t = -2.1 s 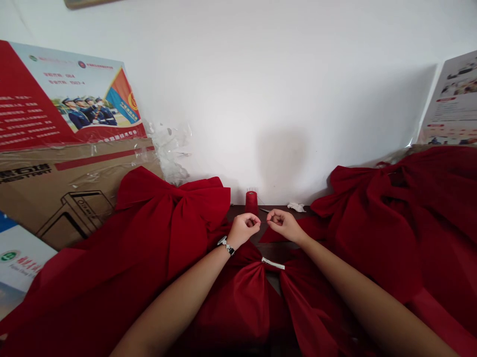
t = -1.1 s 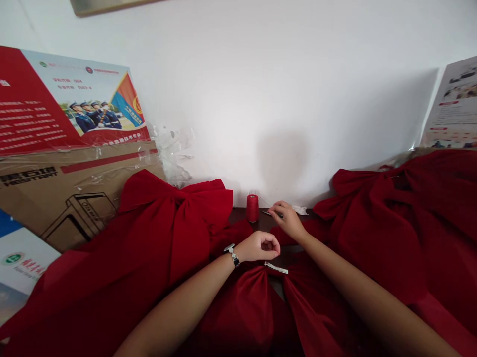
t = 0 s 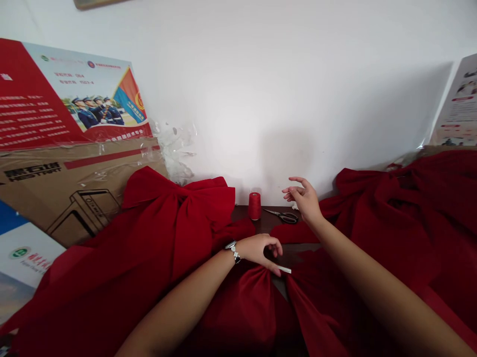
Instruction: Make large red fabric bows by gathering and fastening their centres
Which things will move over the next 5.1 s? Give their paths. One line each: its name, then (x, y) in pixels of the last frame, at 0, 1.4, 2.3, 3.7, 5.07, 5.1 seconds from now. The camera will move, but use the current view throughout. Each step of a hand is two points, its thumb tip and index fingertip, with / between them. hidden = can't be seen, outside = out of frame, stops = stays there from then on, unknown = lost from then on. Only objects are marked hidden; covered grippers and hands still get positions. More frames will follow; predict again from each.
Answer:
red fabric bow with gathered centre: (267, 292) (268, 268) (272, 270) (270, 268) (272, 273) (272, 273)
silver metal clip: (282, 269) (270, 232) (280, 242) (279, 243) (283, 249) (283, 250)
left hand: (280, 274)/(280, 259) (274, 226)/(256, 205) (265, 220)/(263, 216) (260, 224)/(257, 228) (270, 223)/(273, 223) (270, 222)/(272, 222)
right hand: (287, 187)/(288, 179) (292, 206)/(292, 209) (285, 216)/(285, 209) (282, 217)/(284, 225) (280, 218)/(277, 223) (279, 221)/(278, 225)

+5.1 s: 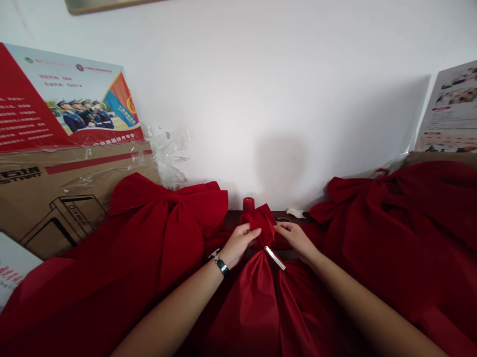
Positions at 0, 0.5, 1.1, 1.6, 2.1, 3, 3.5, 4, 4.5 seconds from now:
red fabric bow with gathered centre: (264, 283) (263, 277) (263, 280) (270, 277) (270, 277) (275, 289) (273, 286) (271, 286) (264, 280)
silver metal clip: (275, 258) (274, 245) (272, 253) (284, 248) (283, 249) (281, 250) (278, 245) (274, 242) (263, 239)
left hand: (262, 229)/(265, 229) (252, 221)/(255, 214) (255, 222)/(258, 217) (243, 212)/(260, 214) (264, 233)/(263, 247) (288, 261)/(282, 235) (283, 256)/(276, 229) (280, 251)/(273, 229) (271, 248)/(266, 226)
right hand: (272, 227)/(271, 232) (276, 236)/(278, 239) (265, 233)/(271, 236) (282, 221)/(286, 229) (283, 220)/(288, 229) (285, 218)/(287, 229) (287, 214)/(292, 226) (287, 212)/(292, 225) (286, 216)/(283, 213)

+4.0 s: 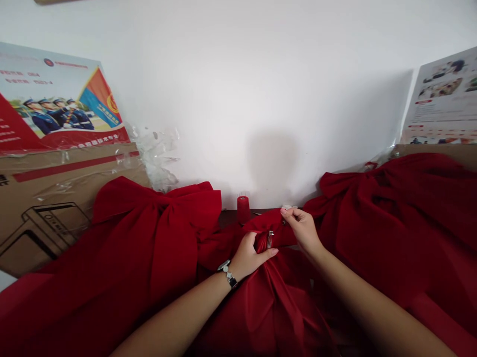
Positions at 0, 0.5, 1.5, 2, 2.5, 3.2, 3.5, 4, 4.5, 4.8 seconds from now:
silver metal clip: (270, 241) (259, 238) (270, 245) (258, 233) (258, 236) (264, 248) stops
sewing needle with red thread: hidden hidden hidden hidden (272, 220) (276, 238) stops
left hand: (276, 250)/(269, 228) (267, 247)/(261, 225) (276, 257)/(276, 236) (264, 238)/(262, 224) (265, 240)/(262, 225) (267, 246)/(269, 230) (268, 247)/(272, 234) (267, 246)/(270, 230) (267, 246)/(272, 234) (266, 246)/(273, 234)
right hand: (282, 210)/(287, 223) (281, 214)/(278, 211) (293, 213)/(285, 210) (289, 210)/(283, 208) (275, 220)/(274, 223) (276, 229)/(276, 239) (275, 233)/(274, 244) (276, 230)/(279, 241) (274, 233)/(278, 244) (274, 235)/(276, 243)

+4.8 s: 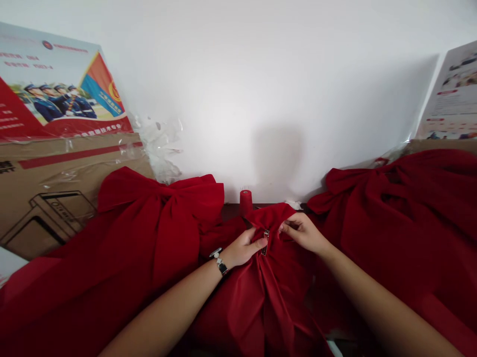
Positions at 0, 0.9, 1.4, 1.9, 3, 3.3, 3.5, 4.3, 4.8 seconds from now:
silver metal clip: (265, 242) (265, 245) (265, 247) (265, 247) (259, 233) (261, 239) (261, 246) (257, 230) (261, 232)
left hand: (268, 240)/(274, 228) (269, 241)/(273, 230) (269, 243)/(277, 233) (268, 243)/(278, 233) (262, 229)/(260, 217) (264, 231)/(263, 222) (267, 237)/(265, 228) (262, 230)/(261, 220) (264, 232)/(264, 223)
right hand: (276, 229)/(278, 237) (278, 228)/(283, 241) (279, 230)/(283, 244) (277, 231)/(281, 243) (270, 226)/(270, 216) (268, 229)/(264, 225) (266, 231)/(261, 233) (281, 220)/(281, 223) (299, 202)/(300, 206)

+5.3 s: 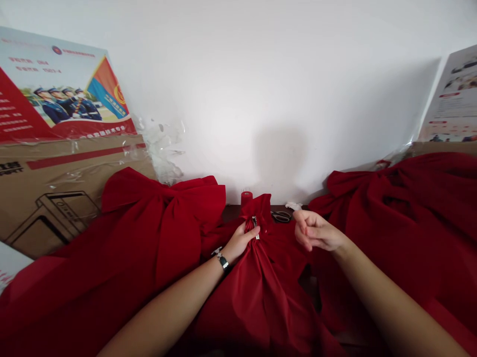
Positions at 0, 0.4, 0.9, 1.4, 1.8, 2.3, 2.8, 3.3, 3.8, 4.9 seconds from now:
silver metal clip: (256, 227) (259, 231) (259, 233) (262, 238) (261, 238) (261, 239) (262, 239) stops
left hand: (259, 227)/(263, 222) (263, 232)/(265, 223) (263, 233)/(266, 225) (266, 239)/(268, 233) (265, 240)/(268, 233) (265, 239)/(268, 233) (266, 240)/(269, 234) (267, 243)/(268, 229) (269, 244)/(266, 218) (268, 244)/(265, 222)
right hand: (305, 230)/(306, 230) (280, 221)/(281, 221) (271, 244)/(264, 231) (268, 248)/(262, 244) (269, 250)/(262, 245) (269, 250)/(262, 245) (268, 249)/(263, 245) (267, 246)/(265, 244) (268, 249)/(267, 248) (268, 250)/(268, 248)

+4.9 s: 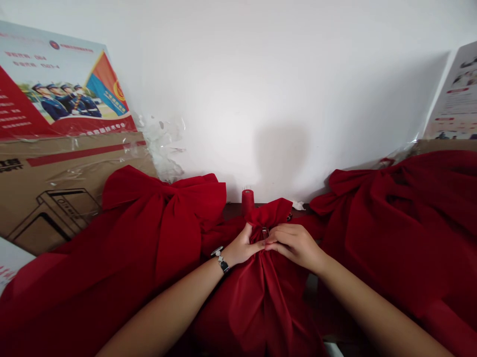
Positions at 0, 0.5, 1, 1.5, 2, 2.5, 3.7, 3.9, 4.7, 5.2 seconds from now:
left hand: (269, 242)/(266, 220) (272, 241)/(269, 225) (272, 242)/(268, 224) (271, 240)/(268, 224) (275, 246)/(276, 226) (274, 247)/(276, 228) (264, 226)/(267, 227) (264, 226)/(267, 222) (274, 243)/(273, 231) (275, 246)/(275, 233)
right hand: (268, 249)/(268, 247) (268, 245)/(269, 243) (267, 248)/(267, 244) (280, 221)/(279, 229) (275, 228)/(271, 226) (273, 226)/(268, 225) (272, 228)/(271, 232) (273, 225)/(266, 223) (271, 241)/(269, 218) (270, 241)/(270, 221)

